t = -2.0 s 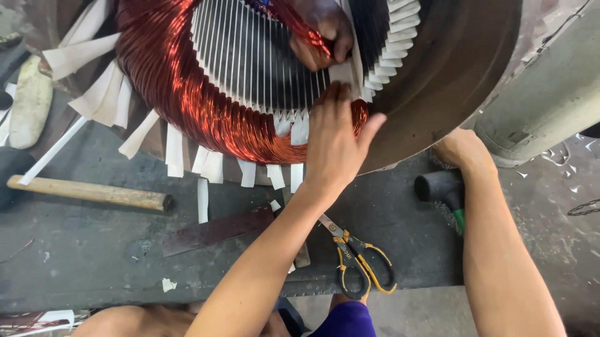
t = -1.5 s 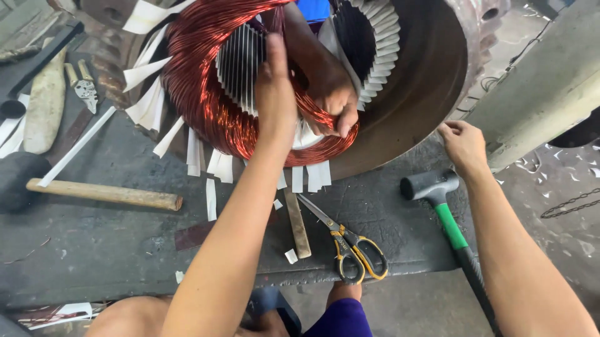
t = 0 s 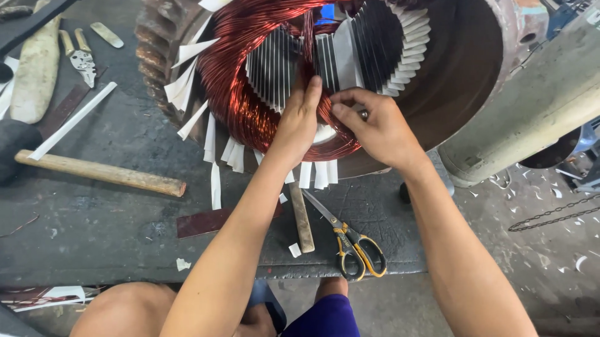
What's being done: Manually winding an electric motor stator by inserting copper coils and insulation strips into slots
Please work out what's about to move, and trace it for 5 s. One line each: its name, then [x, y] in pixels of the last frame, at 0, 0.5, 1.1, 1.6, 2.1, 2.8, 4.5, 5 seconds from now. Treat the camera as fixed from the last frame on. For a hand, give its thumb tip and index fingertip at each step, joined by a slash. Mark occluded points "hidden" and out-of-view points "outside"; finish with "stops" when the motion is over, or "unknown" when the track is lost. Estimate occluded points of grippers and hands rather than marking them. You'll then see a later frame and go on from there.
loose copper wire coil: [317, 94] [315, 99] [312, 113] [345, 95] [372, 89] [405, 97] [393, 113] [390, 110]
wide white insulation guide strip: [344, 56] [344, 56] [344, 56] [344, 56] [346, 69] [285, 58] hidden hidden
wide white insulation guide strip: [355, 56] [355, 56] [355, 56] [355, 56] [339, 61] [313, 69] hidden [313, 88]
left hand: [312, 73]/[304, 76] [312, 78]/[301, 72] [320, 118]/[294, 89] [343, 107]/[342, 105] [366, 90]/[357, 91] [296, 108]/[292, 101] [290, 84]/[303, 82] [262, 98]/[274, 93]
right hand: [338, 104]/[332, 102] [359, 102]/[350, 105] [346, 160]/[345, 132] [353, 138]/[367, 147] [367, 131]/[376, 144] [385, 128]/[397, 151] [376, 128]/[389, 147] [373, 129]/[389, 148]

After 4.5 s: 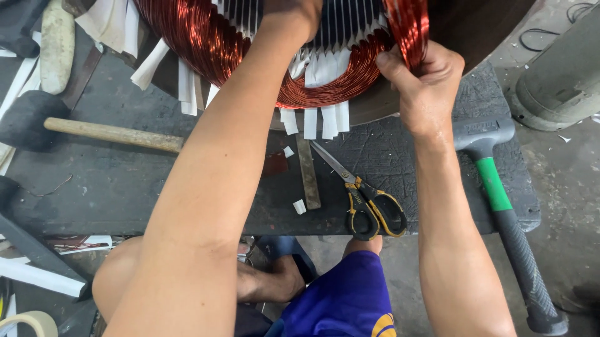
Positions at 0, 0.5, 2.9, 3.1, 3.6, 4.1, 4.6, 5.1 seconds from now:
loose copper wire coil: [409, 28] [403, 25] [357, 32] [329, 61] [292, 25] stops
wide white insulation guide strip: hidden hidden [301, 35] [294, 27] [275, 4] stops
left hand: [278, 11]/[295, 6] [246, 35]/[259, 26] [278, 13]/outside [296, 49]/outside [356, 72]/[337, 63] [336, 83]/[323, 85] [360, 100]/[339, 76] [364, 103]/[340, 74]
right hand: [382, 54]/[399, 79] [378, 57]/[399, 80] [362, 68]/[393, 89] [360, 80]/[375, 97] [343, 75]/[374, 92] [358, 73]/[378, 89] [332, 103]/[376, 92] [329, 102]/[380, 90]

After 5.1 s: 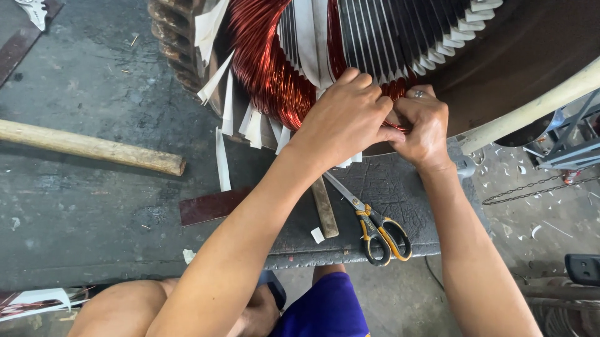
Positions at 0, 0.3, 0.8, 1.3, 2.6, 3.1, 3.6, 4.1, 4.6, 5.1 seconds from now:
loose copper wire coil: [337, 61] [336, 61] [334, 62] [336, 60] [328, 56] [340, 61] [353, 91] [374, 70] [470, 23] [375, 58]
left hand: [405, 142]/[378, 112] [405, 142]/[376, 112] [403, 143]/[374, 114] [401, 140]/[374, 108] [349, 52]/[329, 25] outside/[345, 13] [349, 26]/[346, 29] [379, 70]/[377, 87] [354, 92]/[386, 80] [359, 101]/[381, 99]
right hand: [371, 137]/[405, 130] [369, 136]/[403, 131] [367, 131]/[402, 132] [384, 141]/[409, 132] [371, 126]/[377, 121] [346, 126]/[368, 127] [362, 111]/[381, 142] [366, 117]/[377, 147] [448, 51]/[411, 79] [370, 96]/[372, 129]

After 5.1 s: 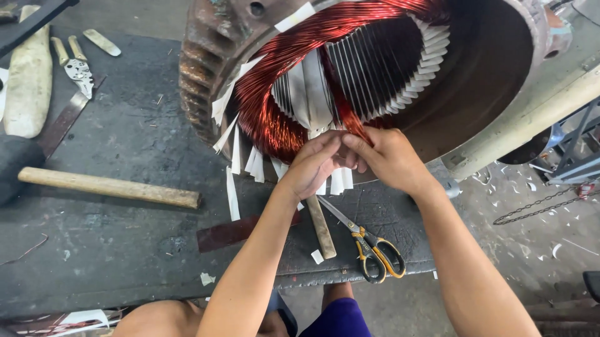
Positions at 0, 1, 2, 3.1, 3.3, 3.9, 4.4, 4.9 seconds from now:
loose copper wire coil: [345, 108] [346, 104] [349, 102] [390, 102] [392, 95] [362, 106] [351, 110] [345, 116]
wide white insulation guide strip: [297, 92] [297, 92] [297, 92] [309, 59] [296, 75] [298, 94] stops
wide white insulation guide strip: [317, 89] [317, 89] [317, 89] [317, 89] [319, 62] [317, 93] stops
left hand: [338, 139]/[356, 136] [336, 132]/[357, 141] [332, 131]/[355, 131] [315, 59]/[322, 61] [310, 116]/[335, 79] [334, 172]/[343, 167] [344, 174]/[331, 159] [341, 171]/[324, 155]
right hand: [344, 136]/[350, 161] [342, 133]/[351, 156] [345, 129]/[350, 148] [375, 127]/[365, 128] [393, 119]/[364, 124] [354, 143]/[361, 153] [356, 142]/[361, 154] [350, 147]/[363, 153]

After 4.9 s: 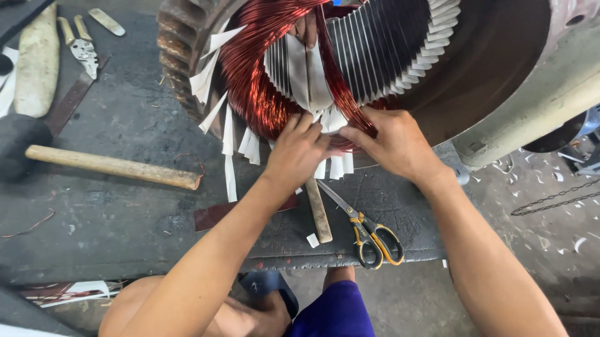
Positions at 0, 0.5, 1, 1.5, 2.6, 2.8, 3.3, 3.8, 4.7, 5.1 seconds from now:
loose copper wire coil: [343, 94] [342, 101] [342, 101] [342, 101] [342, 101] [335, 96] [339, 96] [334, 83] [336, 94] [331, 97]
left hand: [341, 153]/[324, 137] [348, 156]/[327, 139] [346, 155]/[328, 139] [338, 149]/[323, 138] [334, 154]/[317, 143] [334, 160]/[318, 137] [331, 153]/[318, 144] [330, 153]/[320, 143] [321, 150]/[318, 146] [317, 149]/[319, 145]
right hand: [349, 128]/[362, 134] [380, 175]/[370, 164] [384, 159]/[377, 148] [383, 147]/[380, 141] [369, 155]/[368, 150] [338, 140]/[336, 131] [361, 91]/[358, 73] [314, 104]/[338, 73] [310, 62]/[335, 37] [310, 44]/[327, 52]

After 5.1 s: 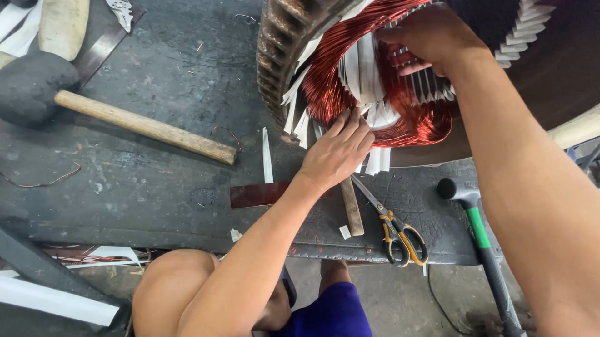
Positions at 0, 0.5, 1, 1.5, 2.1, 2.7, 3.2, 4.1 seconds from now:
loose copper wire coil: [401, 89] [399, 88] [425, 88] [437, 83] [451, 86] [472, 90] stops
left hand: [360, 141]/[363, 137] [361, 142]/[361, 136] [359, 141]/[363, 136] [359, 141]/[364, 136] [366, 146]/[363, 138] [371, 143]/[363, 134] [372, 143]/[365, 130] [371, 140]/[371, 123]
right hand: [382, 34]/[400, 44] [379, 53]/[387, 51] [399, 36]/[399, 35] [408, 31]/[407, 20] unknown

